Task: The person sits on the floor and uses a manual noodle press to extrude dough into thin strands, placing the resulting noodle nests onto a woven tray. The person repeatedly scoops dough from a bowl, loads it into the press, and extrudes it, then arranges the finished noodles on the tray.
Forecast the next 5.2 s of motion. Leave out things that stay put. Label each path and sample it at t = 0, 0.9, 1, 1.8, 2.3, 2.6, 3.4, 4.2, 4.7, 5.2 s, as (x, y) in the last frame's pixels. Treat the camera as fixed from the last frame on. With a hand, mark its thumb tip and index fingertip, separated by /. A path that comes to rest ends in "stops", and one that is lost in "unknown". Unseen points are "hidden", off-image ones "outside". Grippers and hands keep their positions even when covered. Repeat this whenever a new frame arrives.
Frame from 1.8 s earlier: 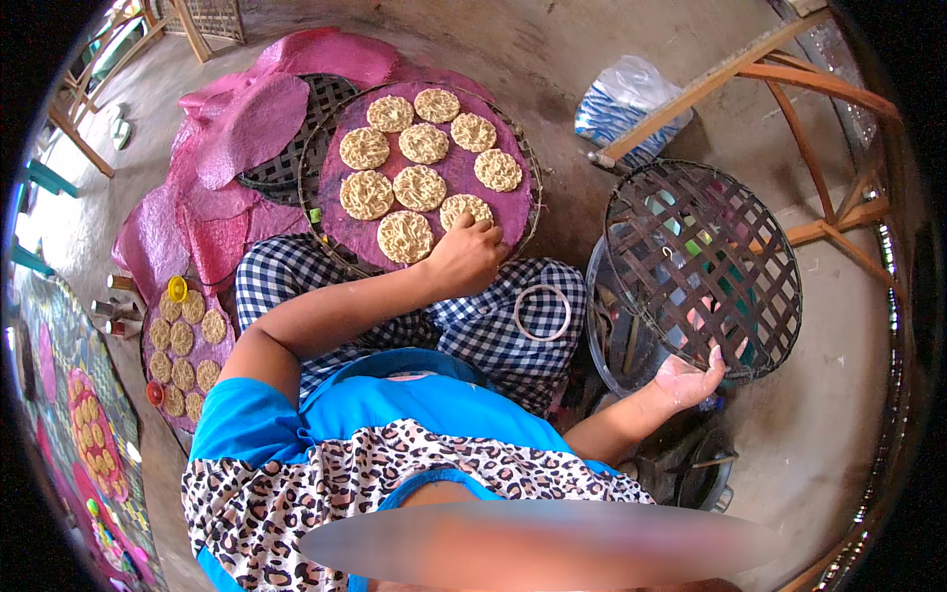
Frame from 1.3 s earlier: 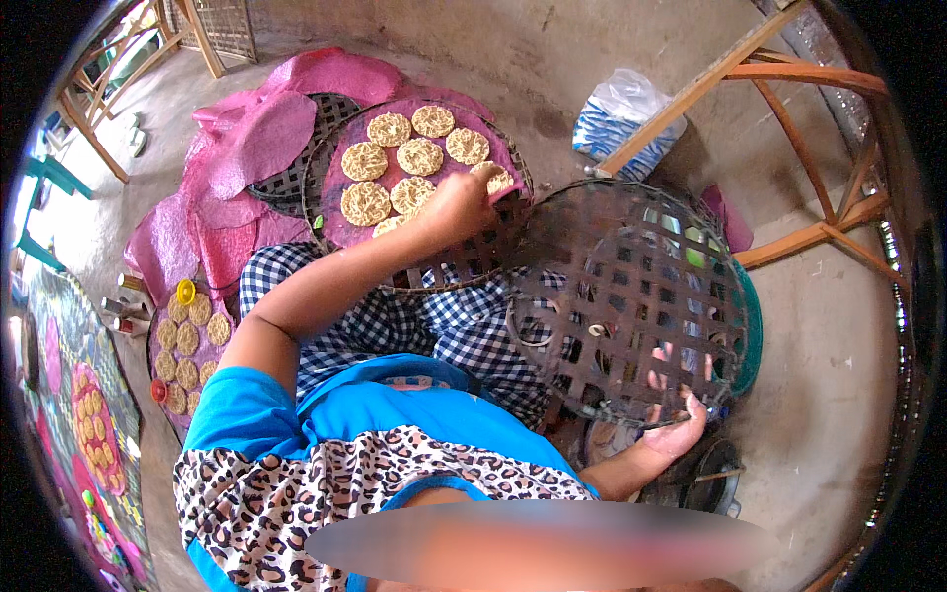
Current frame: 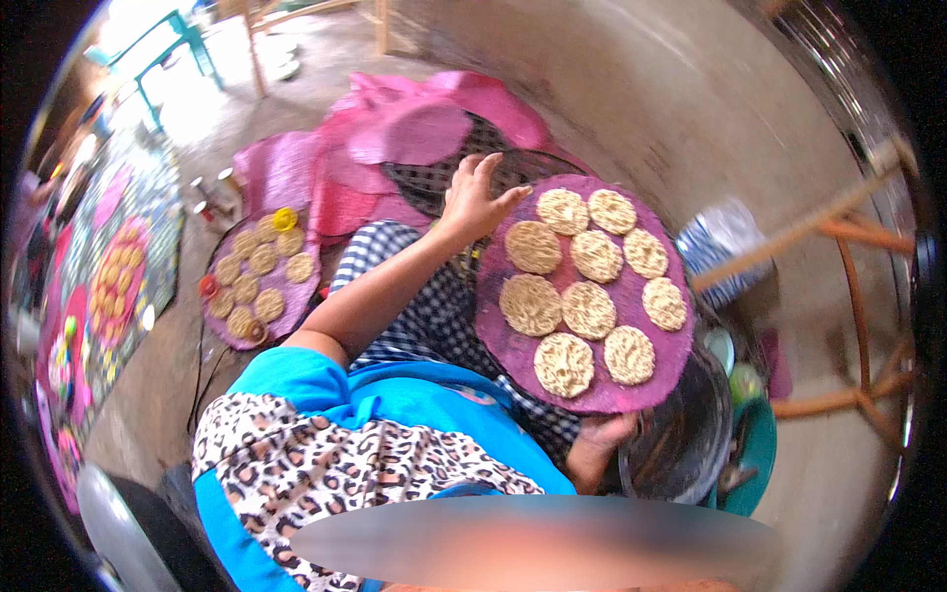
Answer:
pink sheet with noodle nests: (584, 293) (246, 274) (254, 285) (267, 287) (260, 279) (261, 258) stops
small dark woven tray: (584, 299) (242, 275) (251, 284) (264, 283) (257, 274) (249, 254) hidden hidden hidden hidden
round pink plastic sheet: (407, 132) (407, 132) (407, 132) (407, 132) (407, 132) (407, 132) (496, 109) (553, 227) (545, 236) (553, 239)
pale pink ring mold: (604, 383) (604, 383) (604, 383) (604, 383) (604, 383) (604, 383) (604, 383) (603, 384) (615, 374) (562, 260)
left hand: (527, 196)/(510, 168) (176, 317)/(179, 316) (189, 330)/(191, 332) (205, 330)/(205, 330) (203, 303)/(193, 313) (304, 224)/(286, 209) (447, 102)/(448, 102) (552, 308)/(563, 300) (542, 322)/(556, 313) (524, 323)/(543, 301)
right hand: (619, 400)/(628, 370) (313, 248)/(310, 239) (314, 258)/(312, 250) (318, 266)/(327, 254) (313, 247)/(322, 229) (317, 235)/(323, 213) (627, 360)/(639, 345) (598, 412)/(607, 396) (608, 402)/(615, 398) (560, 287)/(567, 282)

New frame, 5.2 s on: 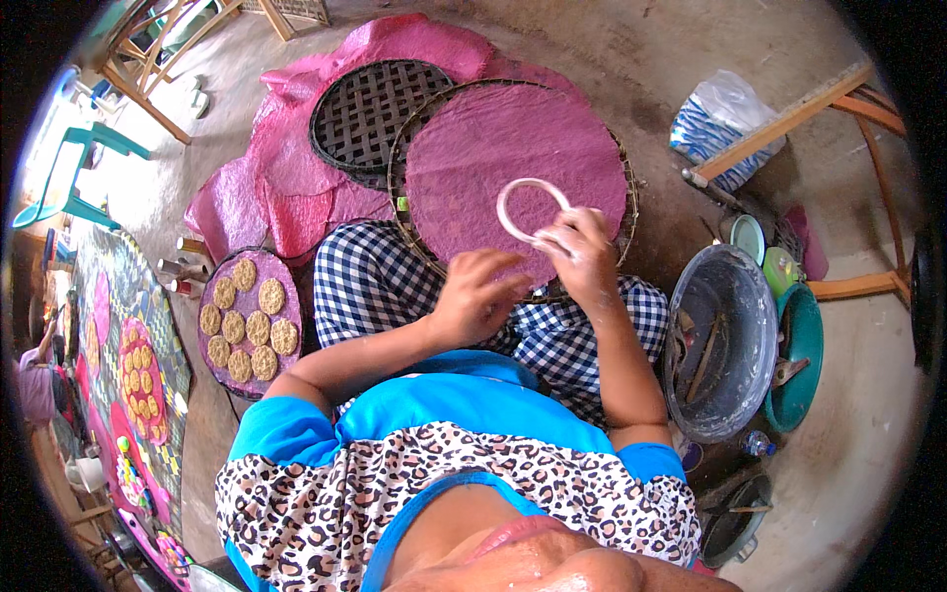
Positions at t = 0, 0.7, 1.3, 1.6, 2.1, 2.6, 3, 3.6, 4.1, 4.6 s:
large brown woven tray: (513, 189) (532, 184) stops
pale pink ring mold: (533, 210) (473, 194) stops
wooden press half with red barrel: hidden (680, 337) (706, 347) (719, 352) (664, 235) (516, 192) (512, 191) (511, 171) (466, 160) (498, 162)
wooden press half with white plunger: hidden (683, 343) (712, 350) (727, 353) (695, 273) (543, 179) (532, 171) (525, 156) (481, 137) (521, 139)
left hand: (511, 295)/(523, 267) (428, 187)/(425, 164) (424, 163)/(397, 131) (444, 171)/(416, 129) (607, 247)/(662, 302) (551, 219)/(552, 245) (543, 209)/(541, 223) (540, 192)/(545, 215) (510, 191)/(498, 220) (524, 197)/(521, 248)
right hand: (539, 244)/(546, 236) (714, 282)/(726, 275) (661, 304)/(676, 288) (733, 302)/(751, 286) (762, 154)/(734, 123) (499, 97)/(508, 97) (489, 107)/(505, 107) (484, 83)/(496, 84) (529, 131)/(508, 139) (575, 177)/(561, 177)

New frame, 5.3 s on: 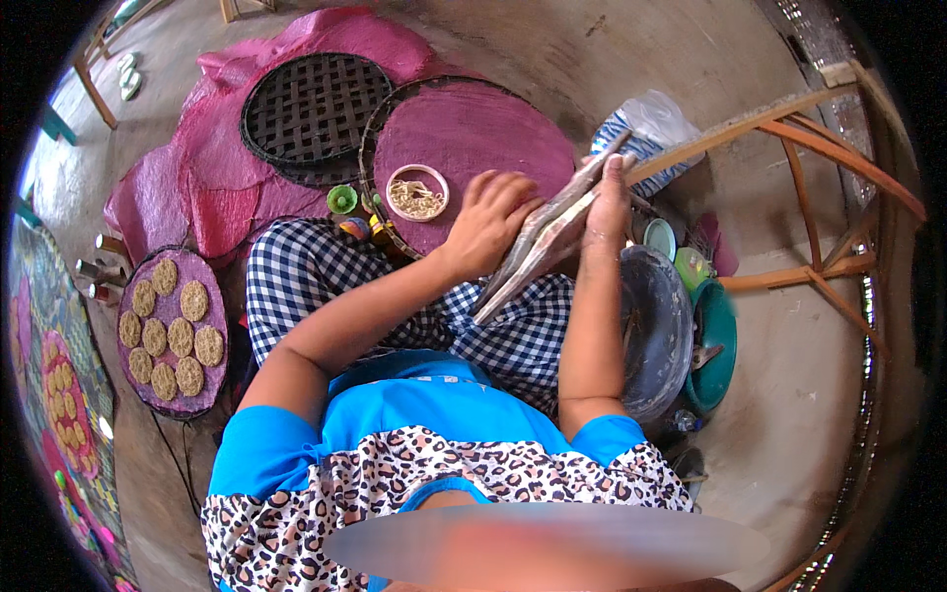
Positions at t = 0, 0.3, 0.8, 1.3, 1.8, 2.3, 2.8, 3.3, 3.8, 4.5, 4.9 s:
wooden press half with red barrel: (545, 225) (522, 175) (514, 203) (493, 119) (431, 47) (169, 135) (254, 140) (249, 167) (315, 185) (313, 186) (326, 189)
wooden press half with white plunger: (562, 241) (543, 179) (554, 178) (584, 209) (462, 200) (258, 222) (313, 228) (316, 251) (349, 273) (349, 275) (357, 281)
lump of pale dough: (604, 314) (604, 314) (604, 314) (604, 314) (604, 314) (621, 306) (646, 294) (619, 280) (572, 259) (574, 255) (575, 241)
left hand: (519, 232)/(528, 196) (522, 185)/(521, 163) (528, 198)/(537, 184) (525, 130)/(527, 119) (453, 46)/(476, 45) (191, 124)/(204, 90) (307, 159)/(292, 118) (315, 174)/(296, 130) (351, 196)/(332, 147) (351, 198)/(335, 148) (367, 203)/(354, 152)
right hand: (617, 158)/(588, 158) (569, 195)/(566, 186) (555, 232)/(542, 237) (594, 238)/(554, 250) (640, 265)/(638, 252) (595, 302)/(598, 299) (644, 286)/(642, 270) (596, 263)/(605, 265) (582, 235)/(572, 220) (577, 238)/(590, 217) (598, 230)/(592, 211)

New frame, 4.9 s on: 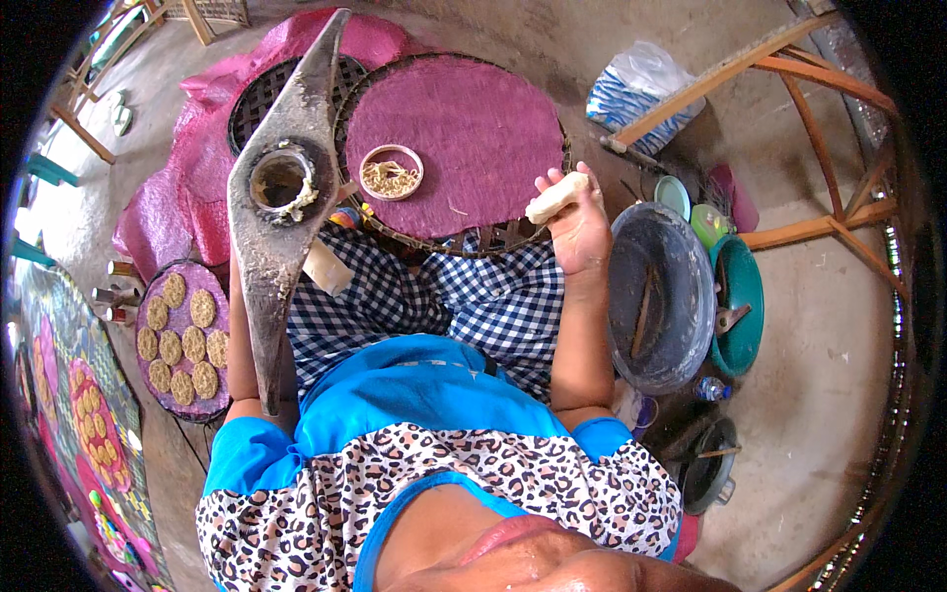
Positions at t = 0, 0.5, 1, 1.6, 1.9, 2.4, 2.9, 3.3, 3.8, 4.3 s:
wooden press half with red barrel: (283, 182) (369, 176) (373, 160) (372, 165) (369, 163) (372, 156) (386, 154) (385, 156) (389, 151) (396, 158)
wooden press half with white plunger: (324, 266) (331, 262) (337, 258) (337, 255) (337, 254) (333, 248) (341, 250) (348, 252) (357, 254) (341, 253)
lump of pale dough: (558, 198) (543, 185) (400, 103) (376, 127) (373, 139) (368, 145) (393, 149) (389, 152) (397, 147) (405, 151)
left hand: (324, 189)/(306, 143) (382, 191)/(370, 145) (388, 176)/(370, 125) (386, 165)/(370, 122) (382, 161)/(369, 125) (391, 169)/(373, 127) (397, 169)/(386, 127) (395, 172)/(384, 122) (400, 170)/(385, 128) (407, 177)/(402, 138)
right hand: (587, 186)/(580, 167) (558, 152)/(551, 125) (408, 85)/(421, 22) (353, 143)/(362, 92) (349, 170)/(352, 111) (375, 267)/(370, 127) (425, 245)/(418, 130) (432, 249)/(429, 133) (403, 282)/(441, 146) (422, 315)/(419, 160)

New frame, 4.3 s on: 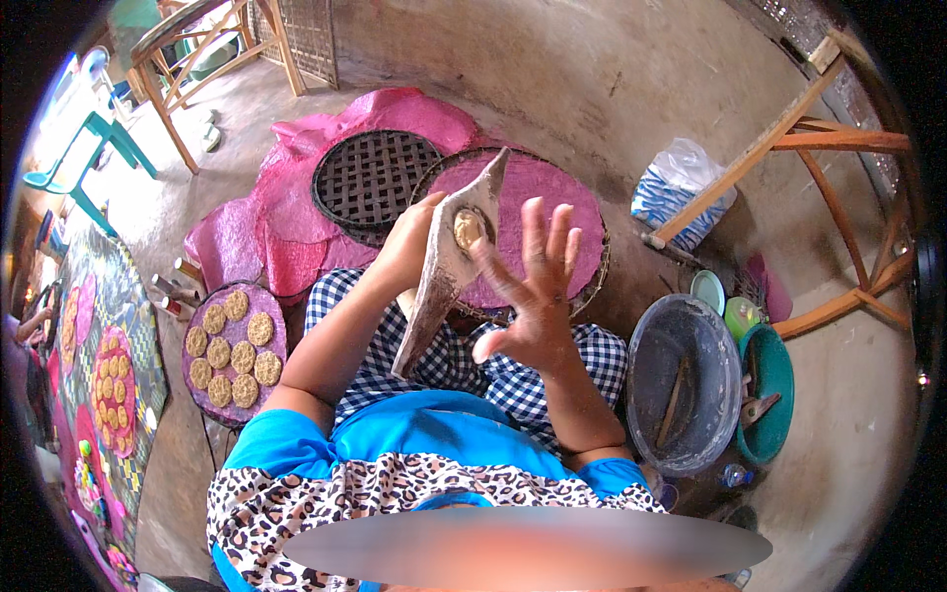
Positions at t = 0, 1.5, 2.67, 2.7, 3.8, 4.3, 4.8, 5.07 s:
wooden press half with red barrel: (462, 234) (504, 230) (570, 234) (563, 232) (486, 228) (512, 246) (501, 252) (476, 232)
wooden press half with white plunger: (407, 302) (581, 298) (638, 262) (631, 257) (527, 199) (548, 221) (536, 231) (508, 212)
left hand: (469, 250)/(468, 219) (500, 262)/(516, 233) (513, 264)/(602, 333) (510, 262)/(600, 333) (471, 247)/(530, 256) (496, 266)/(548, 279) (491, 274)/(544, 289) (487, 263)/(517, 276)
right hand: (467, 350)/(481, 234) (615, 253)/(615, 232) (715, 150)/(649, 100) (694, 137)/(632, 94) (499, 112)/(511, 143) (521, 130)/(540, 158) (512, 128)/(520, 156) (513, 168)/(481, 190)

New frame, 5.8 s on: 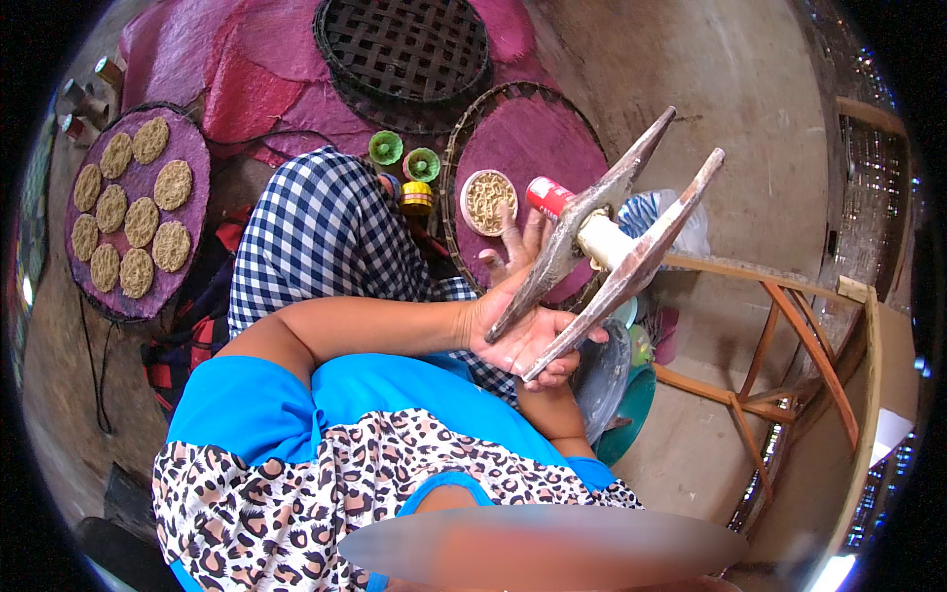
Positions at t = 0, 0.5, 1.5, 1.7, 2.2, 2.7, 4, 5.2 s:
pale pink ring mold: (488, 203) (488, 203) (526, 243) stops
wooden press half with red barrel: (580, 222) (598, 267) (600, 298) (581, 294) (572, 264) (558, 255) (582, 268) (398, 52)
wooden press half with white plunger: (633, 262) (630, 322) (625, 352) (616, 332) (610, 269) (598, 259) (611, 274) (426, 31)
left hand: (549, 256)/(611, 338) (562, 287)/(600, 383) (564, 313)/(591, 403) (563, 311)/(594, 386) (586, 293)/(613, 335) (564, 272)/(592, 327) (577, 298)/(575, 343) (414, 80)/(428, 101)
right hand: (493, 241)/(517, 198) (467, 254)/(517, 214) (603, 296)/(576, 272) (702, 275)/(663, 223) (625, 164)/(611, 181) (611, 141)/(593, 166) (677, 207)/(619, 186) (519, 249)/(537, 215)

